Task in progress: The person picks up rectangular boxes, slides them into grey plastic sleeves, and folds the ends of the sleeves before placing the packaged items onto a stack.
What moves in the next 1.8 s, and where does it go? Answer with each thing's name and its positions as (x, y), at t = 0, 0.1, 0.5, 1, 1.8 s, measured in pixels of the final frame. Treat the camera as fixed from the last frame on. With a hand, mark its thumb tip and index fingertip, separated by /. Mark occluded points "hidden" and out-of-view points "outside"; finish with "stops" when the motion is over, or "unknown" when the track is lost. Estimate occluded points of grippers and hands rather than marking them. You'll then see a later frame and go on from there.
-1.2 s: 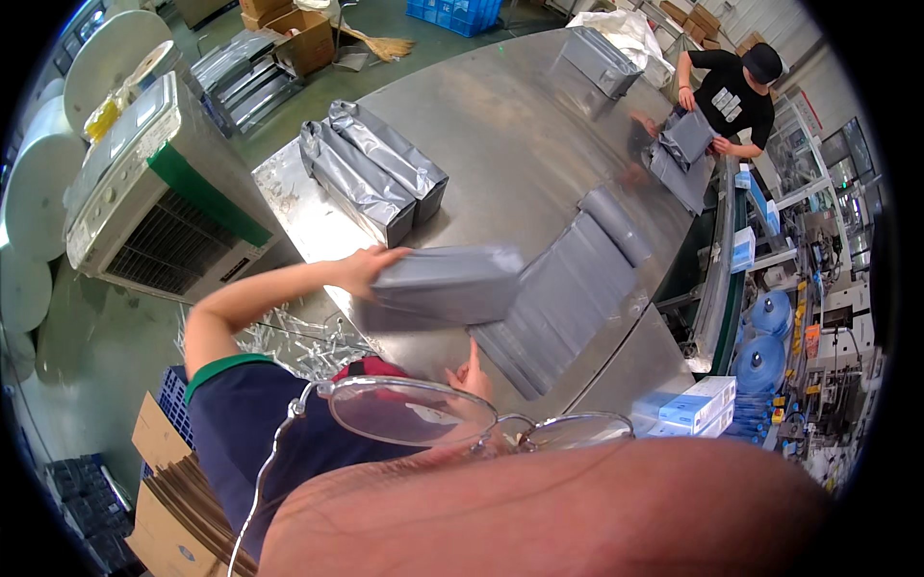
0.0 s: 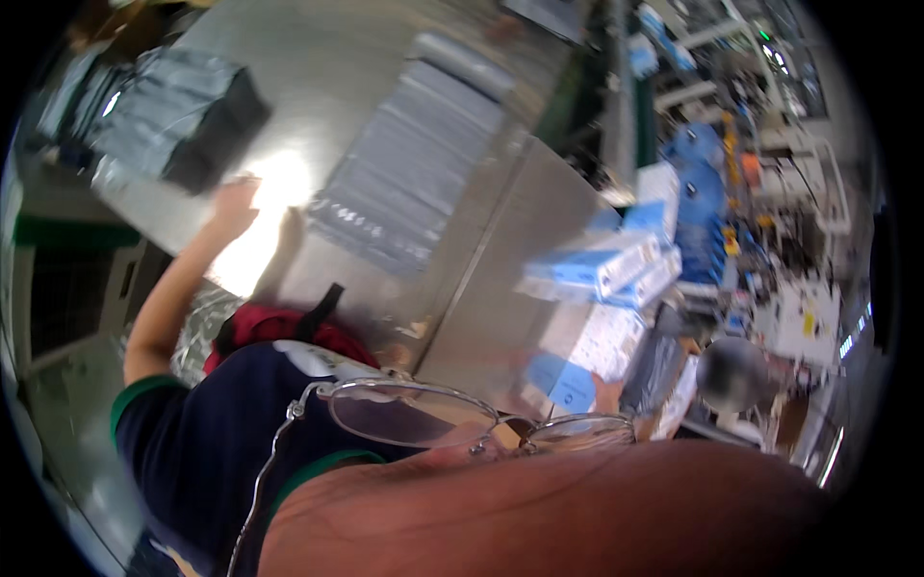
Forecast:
blue and white rectangular box: (586, 356) (583, 346) (537, 305) (354, 259) (354, 259)
grey plastic sleeve: (404, 167) (404, 167) (403, 166) (404, 138) (414, 143)
left hand: (257, 206)/(258, 181) (285, 239)/(281, 220) (346, 172)/(337, 183) (351, 211)/(357, 200) (362, 185)/(357, 173)
right hand: (573, 365)/(603, 364) (571, 361)/(599, 359) (505, 358)/(553, 359) (438, 252)/(440, 230) (437, 225)/(456, 216)

